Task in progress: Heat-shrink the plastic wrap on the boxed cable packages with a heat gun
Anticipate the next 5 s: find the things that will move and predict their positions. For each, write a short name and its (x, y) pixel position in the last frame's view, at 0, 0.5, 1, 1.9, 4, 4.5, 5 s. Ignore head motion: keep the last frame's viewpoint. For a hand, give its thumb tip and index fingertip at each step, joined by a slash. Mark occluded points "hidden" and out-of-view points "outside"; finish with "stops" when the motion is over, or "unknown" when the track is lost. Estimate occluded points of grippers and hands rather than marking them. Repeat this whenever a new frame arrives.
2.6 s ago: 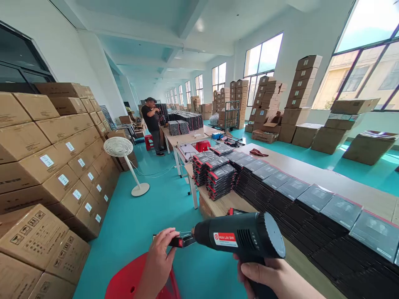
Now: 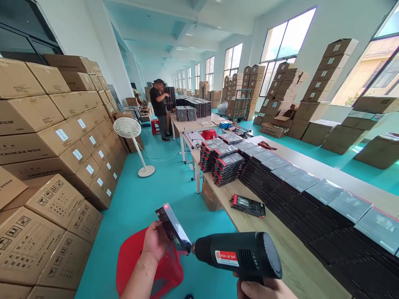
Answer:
dark teal heat gun: (227, 232) (229, 236) (231, 239) (223, 207) hidden (242, 217) (241, 210)
black shrink-wrapped cable box: (173, 228) (176, 234) (169, 246) (179, 245) (187, 221) (184, 222) (177, 226)
left hand: (165, 222)/(166, 218) (171, 219)/(172, 217) (162, 228)/(178, 224) (179, 225)/(187, 224) (183, 228)/(183, 216) (179, 228)/(179, 219) (176, 226)/(177, 216)

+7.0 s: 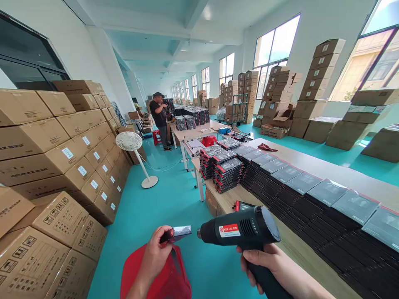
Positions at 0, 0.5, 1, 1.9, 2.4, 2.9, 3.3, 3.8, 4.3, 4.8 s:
dark teal heat gun: (240, 230) (219, 233) (236, 226) (227, 266) (227, 257) (230, 257) (231, 257) (228, 253) (207, 271) (221, 241)
black shrink-wrapped cable box: (176, 234) (170, 234) (178, 233) (169, 241) (167, 243) (170, 252) (172, 252) (176, 253) (175, 266) (175, 261)
left hand: (169, 241)/(174, 233) (170, 239)/(175, 231) (174, 237)/(177, 230) (163, 235)/(164, 232) (160, 235)/(162, 237) (162, 237)/(167, 239) (161, 238)/(166, 241) (167, 240)/(176, 230) (170, 242)/(183, 243) (165, 237)/(178, 235)
right hand: (240, 250)/(237, 254) (226, 262)/(226, 262) (234, 247)/(232, 250) (237, 293)/(233, 291) (232, 285)/(229, 284) unknown

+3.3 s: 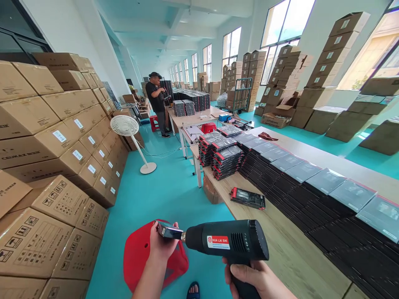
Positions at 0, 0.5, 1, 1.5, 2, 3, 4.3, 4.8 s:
dark teal heat gun: (228, 240) (225, 236) (204, 253) (219, 225) (201, 250) (234, 227) (216, 221) (218, 218)
black shrink-wrapped cable box: (170, 233) (174, 234) (173, 246) (172, 241) (173, 236) (162, 232) (168, 224) (170, 223)
left hand: (159, 221)/(164, 223) (165, 223)/(173, 214) (168, 224)/(181, 225) (163, 220)/(176, 218) (168, 220)/(179, 219) (157, 225)/(161, 214) (171, 226)/(175, 219) (173, 226)/(179, 219)
right hand: (231, 264)/(224, 263) (227, 264)/(224, 269) (218, 281)/(222, 282) (217, 253)/(216, 252) (220, 279)/(223, 277) (239, 246)/(232, 251) (218, 242)/(217, 247) (221, 241)/(220, 240)

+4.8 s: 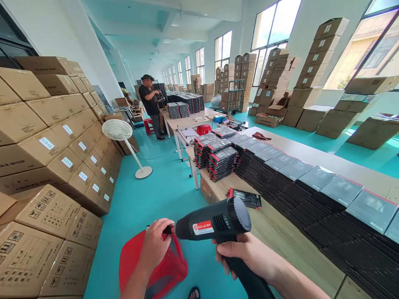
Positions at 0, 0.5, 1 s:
dark teal heat gun: (213, 223) (227, 210) (229, 213)
black shrink-wrapped cable box: (166, 229) (173, 225) (171, 224)
right hand: (217, 246)/(216, 245) (226, 230)/(225, 232) (228, 235)/(225, 237)

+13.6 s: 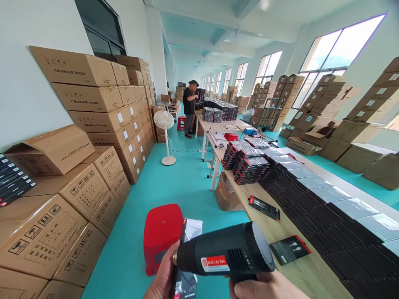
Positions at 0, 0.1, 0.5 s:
dark teal heat gun: (226, 253) (238, 233) (265, 240)
right hand: (232, 272)/(233, 285) (240, 260)/(236, 268) (265, 253)/(255, 256)

